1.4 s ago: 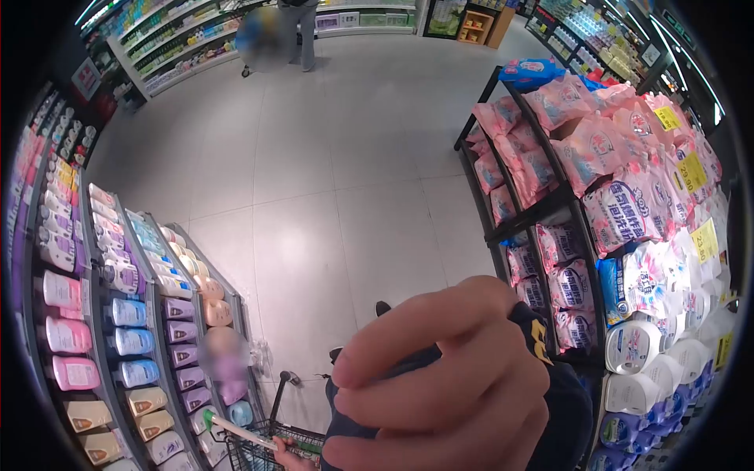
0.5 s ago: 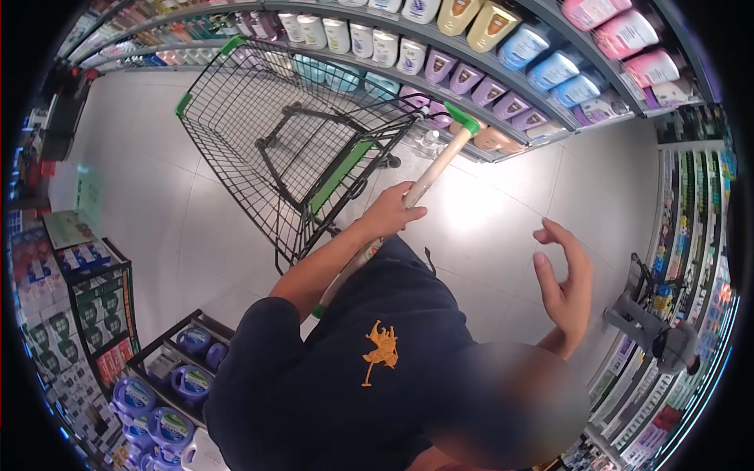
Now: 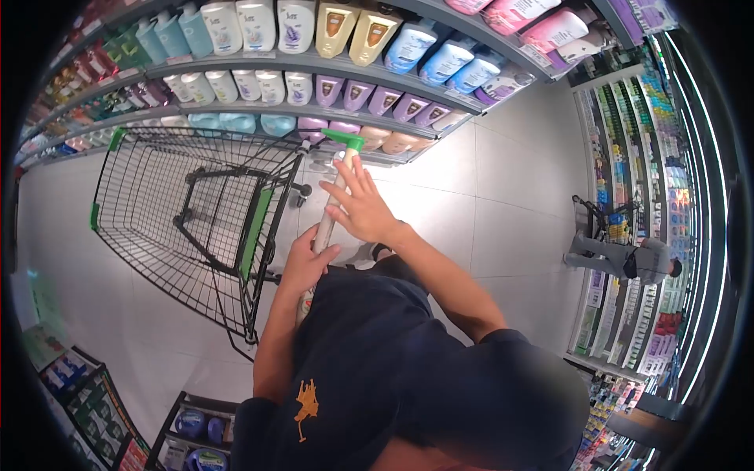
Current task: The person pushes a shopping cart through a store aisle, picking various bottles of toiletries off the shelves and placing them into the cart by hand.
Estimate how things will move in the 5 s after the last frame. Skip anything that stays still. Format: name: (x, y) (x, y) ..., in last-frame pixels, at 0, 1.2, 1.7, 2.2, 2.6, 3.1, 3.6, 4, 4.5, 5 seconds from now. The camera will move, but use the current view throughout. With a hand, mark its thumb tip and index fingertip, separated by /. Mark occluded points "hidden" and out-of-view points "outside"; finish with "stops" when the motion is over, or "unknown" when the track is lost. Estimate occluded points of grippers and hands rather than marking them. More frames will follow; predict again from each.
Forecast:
wire shopping cart with green trim: (206, 224) (226, 205) (212, 205) (207, 208) (238, 203) (234, 202) (232, 203) (231, 200) (222, 211) (222, 211)
pink and white rose pump bottle: (518, 12) outside (501, 3) (542, 12) (483, 45) (425, 83) (455, 80) (487, 76) (420, 112) (330, 132)
left hand: (339, 247)/(332, 225) (355, 216)/(334, 202) (357, 212)/(343, 197) (353, 214)/(338, 199) (356, 209)/(341, 194) (357, 206)/(342, 192) (358, 202)/(339, 190) (353, 200)/(340, 189) (385, 135)/(369, 120) (377, 167)/(285, 126)
right hand: (330, 208)/(327, 183) outside/(531, 3) outside (543, 15)/(553, 11) (504, 48)/(455, 24) (439, 42)/(405, 58) (457, 43)/(422, 49) (480, 54)/(453, 63) (427, 78)/(393, 99) (359, 171)/(301, 109)

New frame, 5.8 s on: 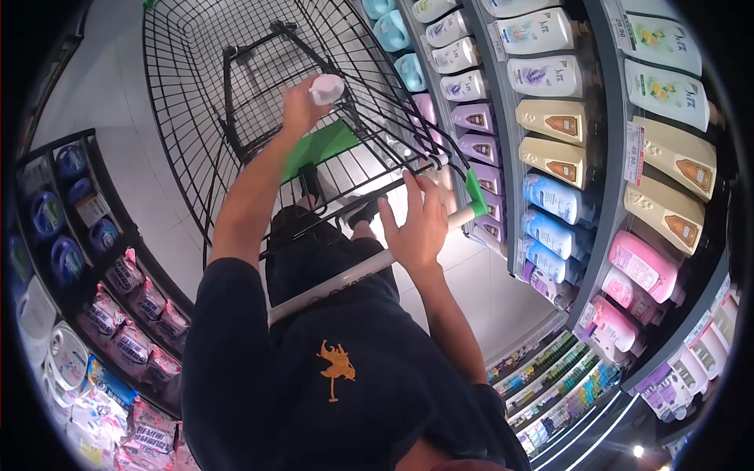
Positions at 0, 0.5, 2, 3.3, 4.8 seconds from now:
wire shopping cart with green trim: (277, 100) (274, 89) (264, 11) outside outside
pink and white rose pump bottle: (325, 91) (339, 99) (323, 20) stops
cream-gold angular bottle with black pump: (675, 159) (675, 159) (675, 159) (655, 163) (535, 100)
left hand: (331, 110)/(323, 80) (328, 122)/(330, 94) (318, 159)/(324, 119) (311, 123)/(327, 79) (358, 76)/(367, 44)
right hand: (386, 202)/(410, 173) (391, 198)/(407, 175) (481, 103)/(519, 86) (653, 125)/(670, 172) (564, 78)/(495, 23)

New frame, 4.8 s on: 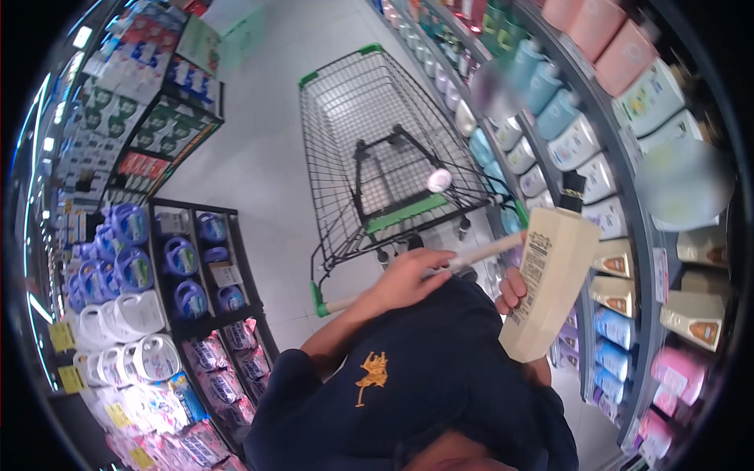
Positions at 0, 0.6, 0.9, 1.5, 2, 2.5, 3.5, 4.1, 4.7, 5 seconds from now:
wire shopping cart with green trim: (383, 159) (370, 149) (370, 149) (370, 149) (386, 150) (381, 140) (366, 105) (361, 93) (370, 84) (367, 79)
cream-gold angular bottle with black pump: (549, 280) (467, 226) (431, 226) (378, 168) (399, 189) (419, 189) (390, 114) stops
left hand: (447, 276)/(453, 255) (465, 273)/(443, 182) (444, 262)/(408, 184) (381, 177)/(348, 149) (401, 195)/(393, 171) (414, 193)/(414, 167) (376, 200)/(376, 187) (394, 152)/(389, 131) (402, 143)/(395, 129) (399, 146)/(392, 131)
right hand: (562, 265)/(522, 234) (451, 262)/(487, 212) (429, 254)/(456, 206) (433, 216)/(452, 172) (452, 218)/(463, 198) (447, 212)/(460, 189) (422, 146)/(434, 126) (674, 163)/(704, 173) (681, 128)/(715, 156) (682, 124)/(710, 156)

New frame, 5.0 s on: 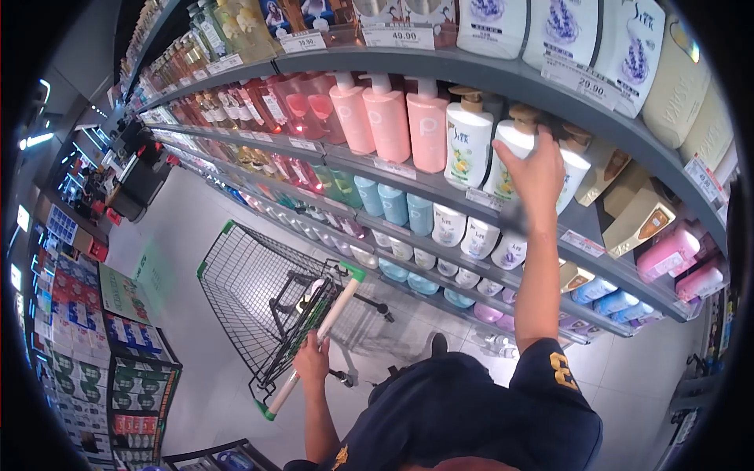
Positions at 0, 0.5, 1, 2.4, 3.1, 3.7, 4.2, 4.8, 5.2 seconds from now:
white Slek bottle with gold pump: (511, 155) (507, 167) (504, 221) (382, 300) (273, 312) (302, 321) stops
peach bottle with white pump: (388, 124) (388, 124) (388, 124) (388, 124) (388, 124) (388, 124) (388, 124) (388, 124) (372, 107)
left hand: (327, 341)/(314, 333) (327, 341)/(314, 334) (328, 338)/(315, 338) (355, 326)/(328, 294) (273, 308)/(262, 307) (301, 331)/(292, 317) (300, 326)/(298, 318) (291, 304)/(286, 296) (284, 310)/(274, 299)
right hand: (497, 144)/(539, 128) (482, 176)/(520, 142) (471, 224)/(508, 187) (372, 328)/(356, 285) (313, 296)/(315, 274) (334, 300)/(323, 290) (324, 301)/(319, 292) (370, 108)/(382, 83) (357, 110)/(384, 92)

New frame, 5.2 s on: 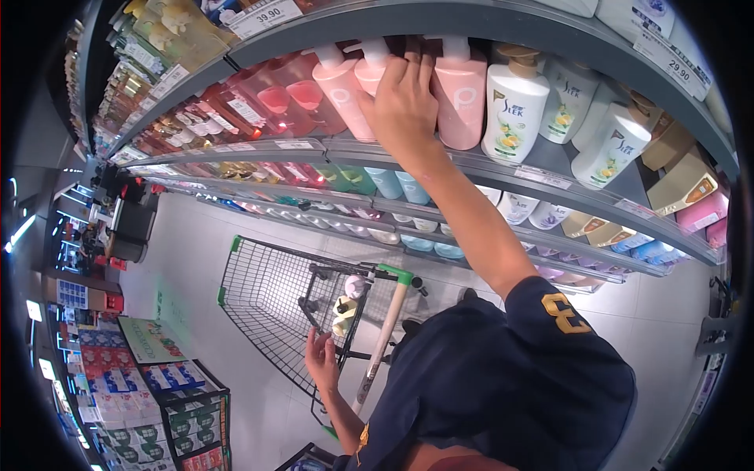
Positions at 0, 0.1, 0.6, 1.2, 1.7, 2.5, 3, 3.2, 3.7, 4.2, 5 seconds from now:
wire shopping cart with green trim: (306, 312) (306, 312) (306, 312) (306, 312) (306, 312) (311, 319) (288, 314) (278, 315) (251, 312) (230, 303) (216, 280)
peach bottle with white pump: (377, 82) (375, 83) (371, 91) (376, 223) (352, 308) (346, 349) (338, 346) (260, 318) stops
left hand: (329, 339)/(313, 327) (329, 338)/(315, 326) (338, 333)/(326, 322) (341, 328)/(332, 315) (297, 338)/(320, 312) (328, 339)/(335, 344) (313, 340)/(312, 346) (272, 344)/(271, 340) (300, 351)/(288, 346) (259, 324)/(254, 324) (238, 309)/(235, 304)
right hand: (360, 91)/(395, 61) (355, 95)/(394, 62) (356, 109)/(386, 77) (369, 201)/(339, 153) (340, 357)/(310, 361) (379, 283)/(372, 270) (355, 285)/(348, 273) (340, 285)/(333, 270) (295, 277)/(293, 266) (310, 268)/(301, 253) (290, 62)/(331, 43)

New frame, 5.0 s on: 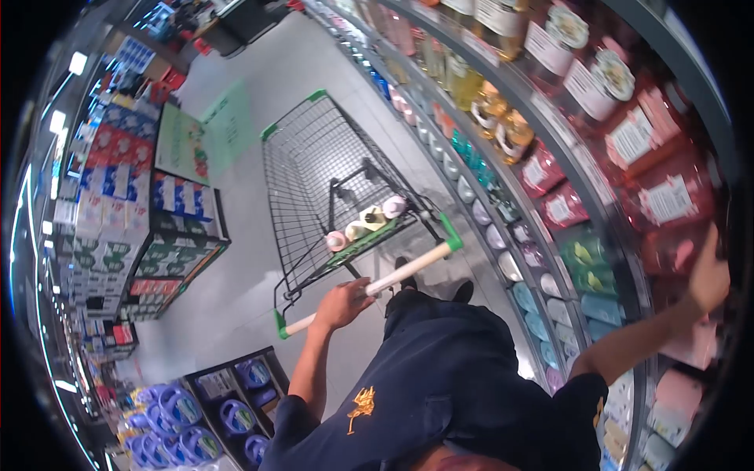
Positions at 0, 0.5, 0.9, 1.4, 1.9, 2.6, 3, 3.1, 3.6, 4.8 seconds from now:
wire shopping cart with green trim: (342, 200) (326, 188) (329, 186) (336, 186) (309, 199) (319, 197) (322, 186) (322, 184) (323, 162) (311, 154)
translucent rose-pink pump bottle: (675, 253) (679, 252) (683, 261) (655, 309) (396, 239) (310, 214) (319, 218) (322, 220) (305, 195) (305, 195)
left hand: (374, 301)/(367, 281) (377, 297)/(376, 265) (382, 296)/(382, 265) (388, 292)/(392, 263) (371, 244)/(417, 253) (314, 210)/(312, 206) (327, 224)/(330, 222) (329, 226)/(330, 224) (341, 211)/(341, 199) (370, 229)/(367, 213)

